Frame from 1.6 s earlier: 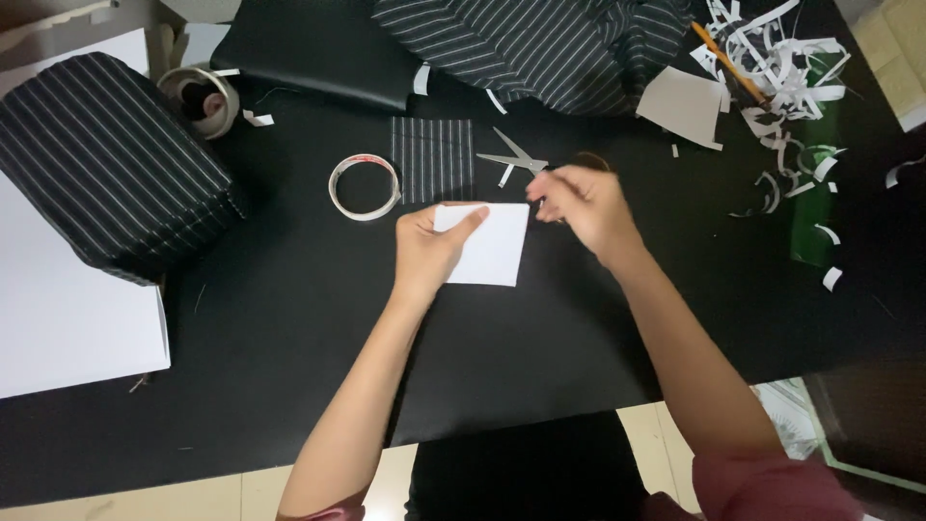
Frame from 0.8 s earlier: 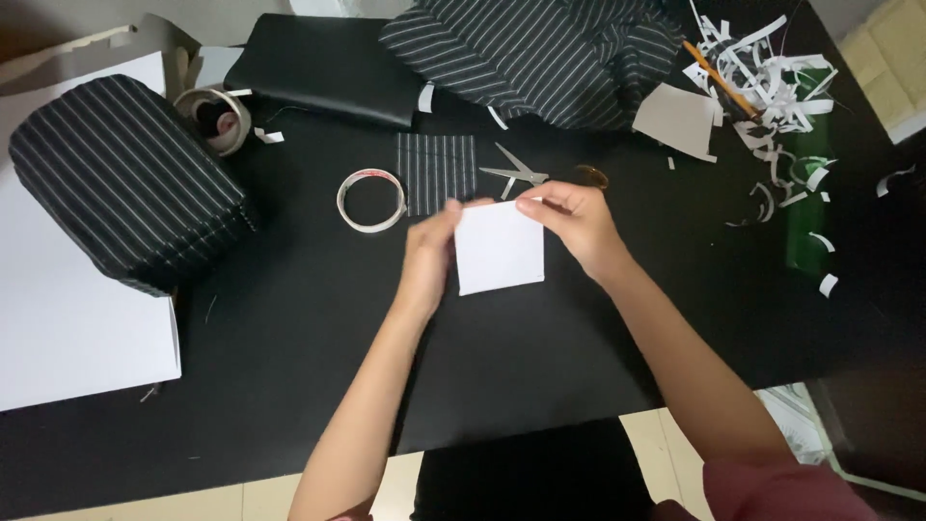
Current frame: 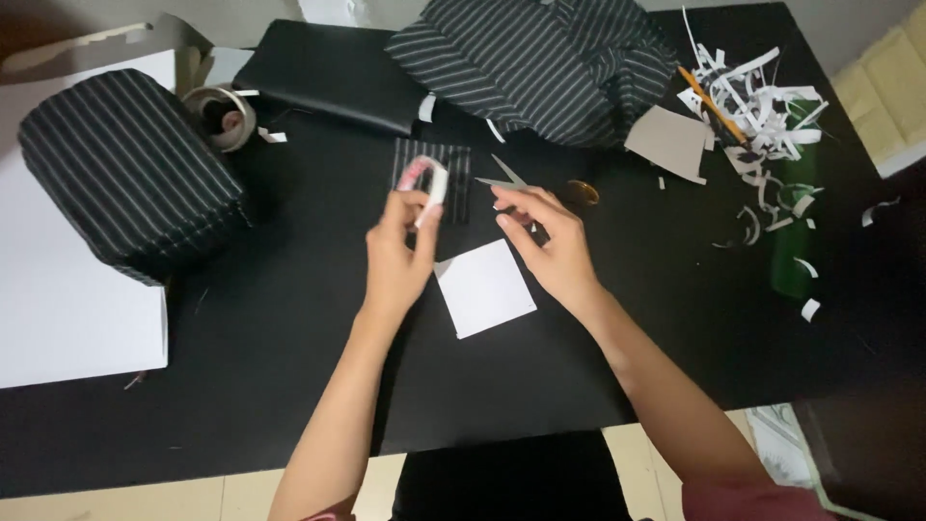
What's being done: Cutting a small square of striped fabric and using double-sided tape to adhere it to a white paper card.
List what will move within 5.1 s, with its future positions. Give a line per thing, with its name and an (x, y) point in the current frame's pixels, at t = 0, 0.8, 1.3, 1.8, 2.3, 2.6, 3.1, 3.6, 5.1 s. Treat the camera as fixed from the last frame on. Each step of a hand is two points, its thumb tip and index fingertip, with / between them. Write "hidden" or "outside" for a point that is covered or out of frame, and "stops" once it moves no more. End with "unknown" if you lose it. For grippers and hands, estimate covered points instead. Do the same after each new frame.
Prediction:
thin roll of double-sided tape: (421, 192) (466, 218) (464, 213) (468, 211) (453, 213) (444, 220) (400, 209) (386, 209) (413, 230)
scissors with amber and black handles: (525, 190) (525, 190) (525, 190) (525, 190) (525, 190) (525, 190) (530, 203) (529, 211) (496, 250)
left hand: (436, 211)/(429, 205) (492, 245)/(487, 231) (494, 248)/(490, 236) (496, 250)/(493, 237) (487, 237)/(473, 209) (481, 238)/(464, 228) (396, 199)/(398, 183) (380, 196)/(387, 182) (426, 220)/(437, 210)
right hand: (500, 217)/(491, 192) (498, 224)/(501, 187) (493, 231)/(500, 208) (493, 227)/(512, 199) (502, 219)/(504, 213) (506, 213)/(512, 206) (547, 237)/(579, 199) (557, 217)/(572, 216) (489, 279)/(510, 279)

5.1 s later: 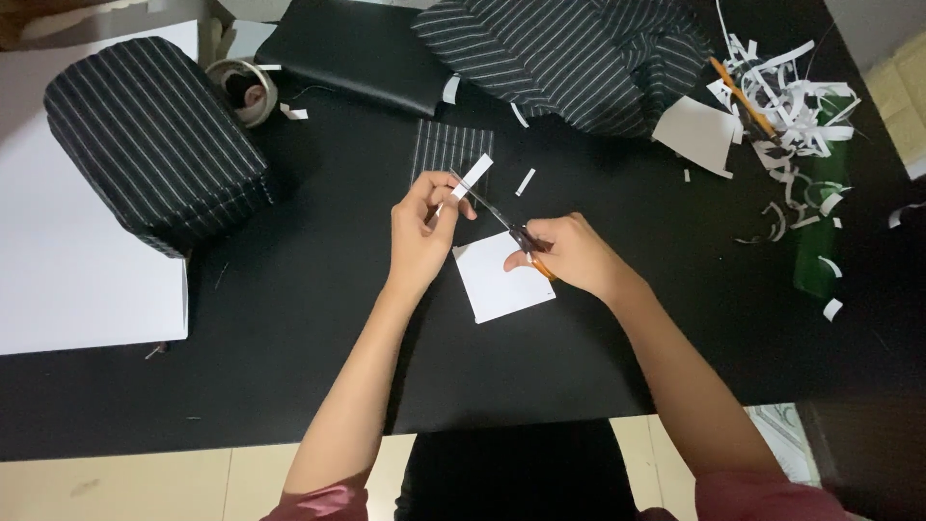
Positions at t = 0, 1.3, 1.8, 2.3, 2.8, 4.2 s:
thin roll of double-sided tape: (440, 208) (381, 192) stops
scissors with amber and black handles: (517, 234) (528, 214) (514, 235) (511, 235) (539, 218) (506, 245)
white strip of double-sided tape: (473, 174) (486, 157) (459, 202) (457, 203) (419, 164) (464, 183)
left hand: (452, 200)/(464, 190) (420, 187)/(414, 187) (449, 196)/(454, 199) (454, 206)/(454, 205) (410, 168)/(414, 173) (461, 187)/(463, 184)
right hand: (510, 263)/(530, 264) (534, 249)/(565, 239) (542, 260)/(546, 242) (541, 258)/(544, 241) (517, 257)/(532, 253) (493, 265)/(512, 279)

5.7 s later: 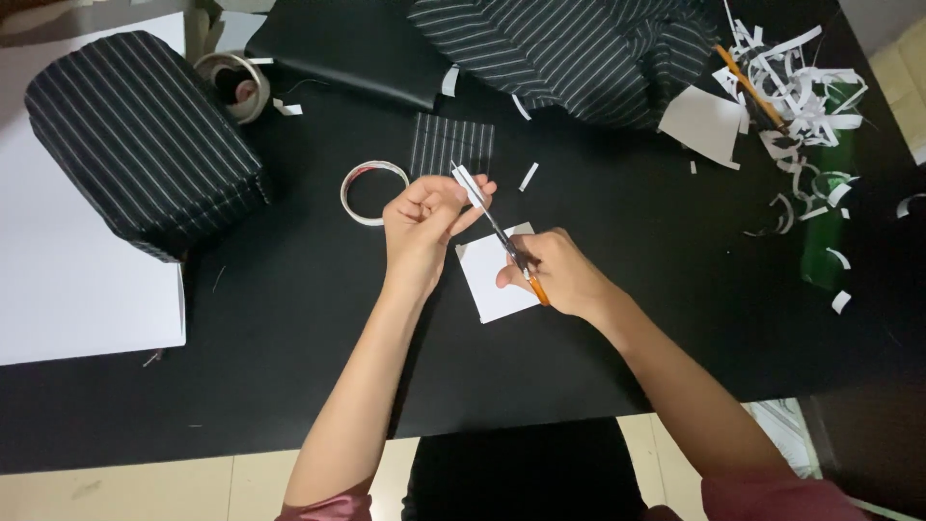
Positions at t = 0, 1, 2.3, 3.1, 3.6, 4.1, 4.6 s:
white square paper card: (501, 274) (501, 274) (506, 280) (509, 283) (512, 283) (509, 283) (523, 154)
scissors with amber and black handles: (511, 249) (558, 173) stops
white strip of double-sided tape: (469, 187) (468, 184) (575, 136) (519, 159) (524, 155) (516, 160) (601, 134)
left hand: (466, 193)/(468, 188) (434, 181)/(467, 189) (522, 280)/(511, 237) (524, 279)/(510, 246) (529, 281)/(513, 242) (531, 286)/(511, 246) (503, 201)/(512, 187)
right hand: (495, 278)/(521, 285) (561, 231)/(600, 179) (579, 180)/(585, 142) (532, 270)/(527, 176) (535, 269)/(528, 177) (540, 262)/(526, 173) (584, 180)/(610, 145)

